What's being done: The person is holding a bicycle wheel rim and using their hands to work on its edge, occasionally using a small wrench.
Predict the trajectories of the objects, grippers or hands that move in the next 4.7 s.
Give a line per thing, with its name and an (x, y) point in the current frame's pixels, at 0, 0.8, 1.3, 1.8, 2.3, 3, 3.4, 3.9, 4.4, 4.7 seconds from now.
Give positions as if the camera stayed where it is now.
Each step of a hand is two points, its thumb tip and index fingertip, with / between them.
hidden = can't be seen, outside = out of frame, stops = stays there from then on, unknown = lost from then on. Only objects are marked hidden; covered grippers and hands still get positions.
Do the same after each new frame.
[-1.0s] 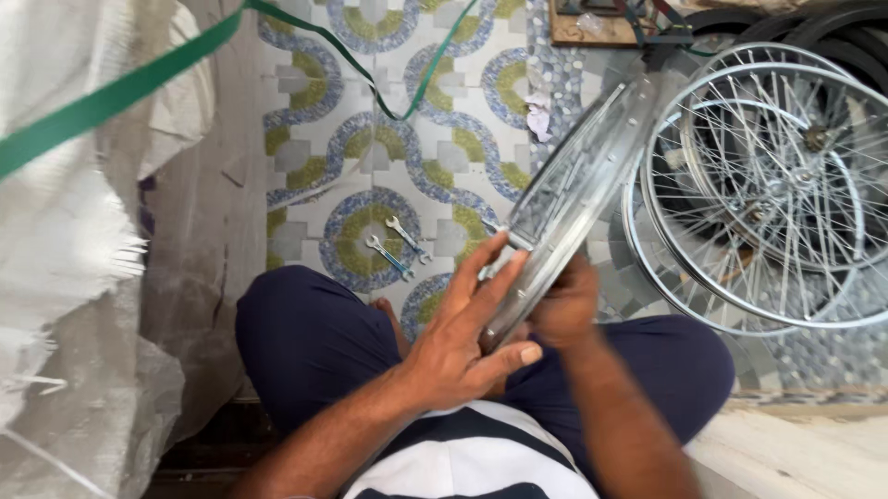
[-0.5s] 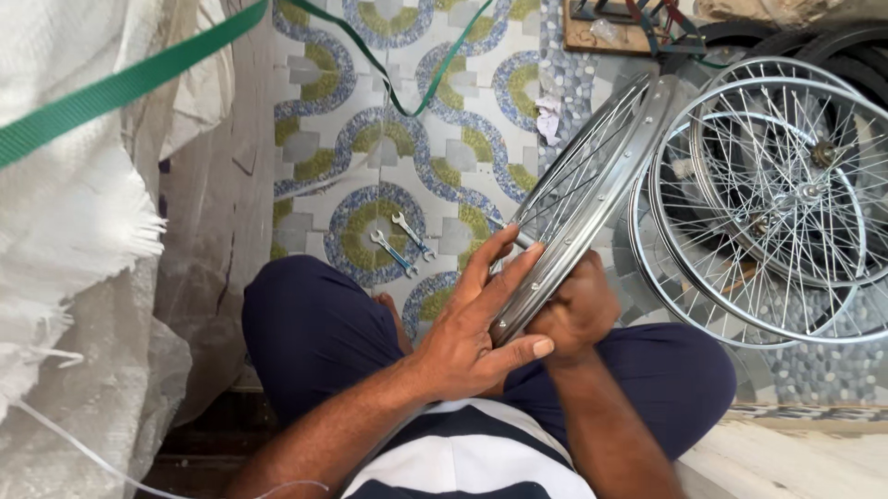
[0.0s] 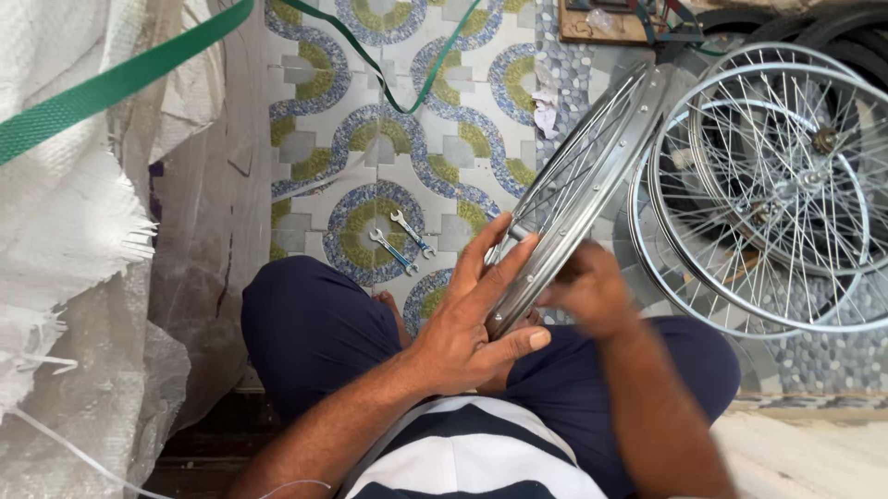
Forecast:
silver spoked bicycle wheel: (572, 202) (574, 206) (582, 210) (577, 242) (587, 215) (573, 214) stops
left hand: (540, 342)/(528, 241) (540, 344)/(528, 245) (547, 354)/(537, 255) (589, 315)/(566, 189) (524, 354)/(521, 281) (548, 351)/(501, 240) (540, 340)/(497, 232) (539, 338)/(494, 229) (536, 338)/(496, 231) (537, 338)/(500, 233)
right hand: (533, 295)/(526, 261) (534, 307)/(523, 259) (552, 304)/(548, 269) (517, 315)/(536, 282) (567, 269)/(587, 239) (509, 272)/(517, 243) (571, 267)/(537, 254) (523, 288)/(530, 251) (546, 288)/(544, 247) (555, 287)/(562, 263)

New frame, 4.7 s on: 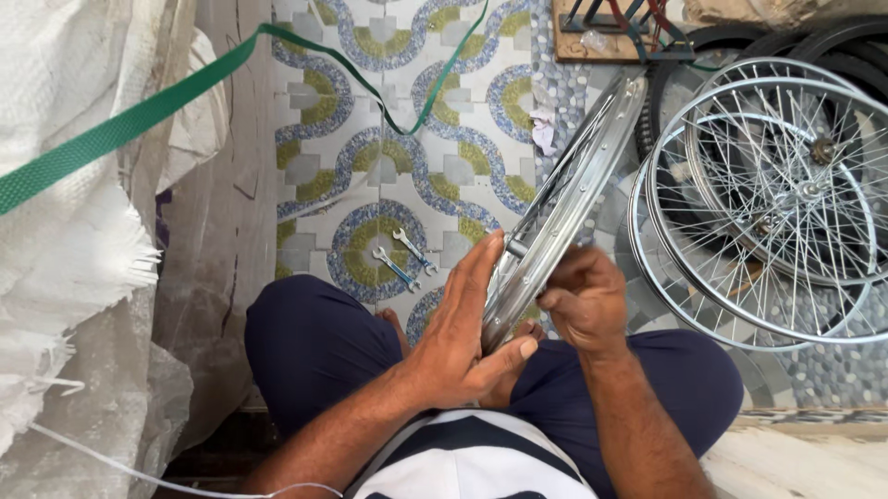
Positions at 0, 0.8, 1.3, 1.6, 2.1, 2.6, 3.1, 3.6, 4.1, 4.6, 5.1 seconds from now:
silver spoked bicycle wheel: (562, 215) (570, 217) (570, 213) (577, 220) (583, 225) (582, 216) (580, 212) (573, 211) stops
left hand: (529, 344)/(490, 242) (537, 354)/(493, 241) (538, 347)/(493, 240) (539, 356)/(498, 245) (537, 348)/(521, 254) (544, 345)/(531, 252) (546, 343)/(531, 252) (542, 341)/(525, 251) (543, 350)/(527, 254) (537, 346)/(525, 254) (533, 345)/(520, 254)
right hand: (548, 293)/(554, 270) (539, 291)/(553, 266) (521, 291)/(522, 253) (543, 293)/(541, 247) (542, 286)/(536, 255) (527, 284)/(559, 270) (530, 268)/(549, 253) (528, 283)/(531, 241) (541, 297)/(554, 267) (529, 265)/(550, 248) (508, 273)/(517, 243)

